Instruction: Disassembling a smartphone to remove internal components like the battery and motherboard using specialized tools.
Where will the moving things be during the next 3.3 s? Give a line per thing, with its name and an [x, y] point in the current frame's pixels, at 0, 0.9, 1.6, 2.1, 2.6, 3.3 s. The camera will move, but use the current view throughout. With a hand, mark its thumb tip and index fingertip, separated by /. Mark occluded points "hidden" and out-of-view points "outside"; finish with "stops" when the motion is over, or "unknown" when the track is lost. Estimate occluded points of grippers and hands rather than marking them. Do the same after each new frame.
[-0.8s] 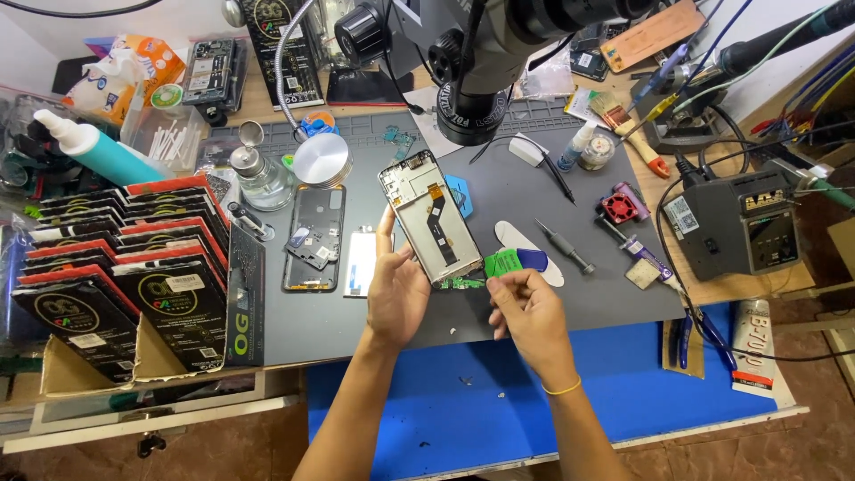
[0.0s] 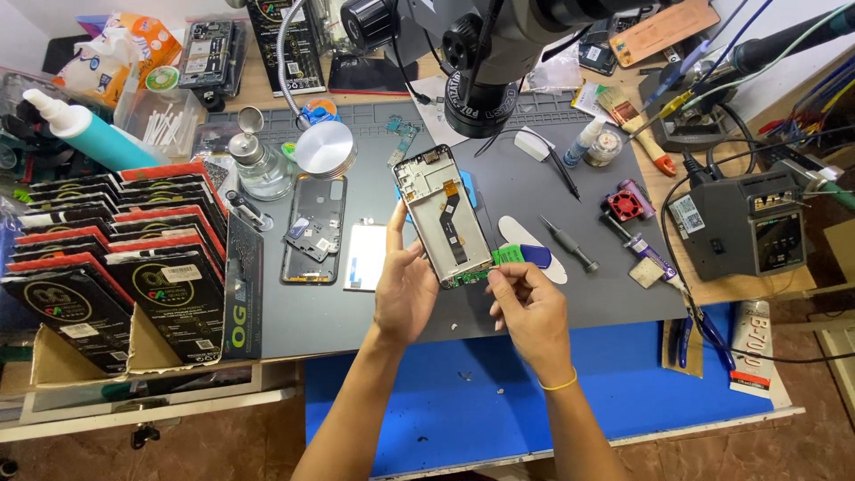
left hand: [415, 249]/[404, 195] [413, 241]/[405, 198] [452, 264]/[408, 201] [466, 280]/[412, 197] [470, 280]/[413, 203] [463, 271]/[442, 220]
right hand: [494, 273]/[492, 277] [492, 268]/[496, 277] [494, 266]/[495, 256] [495, 267]/[496, 248] [490, 271]/[493, 246] [481, 272]/[487, 241]

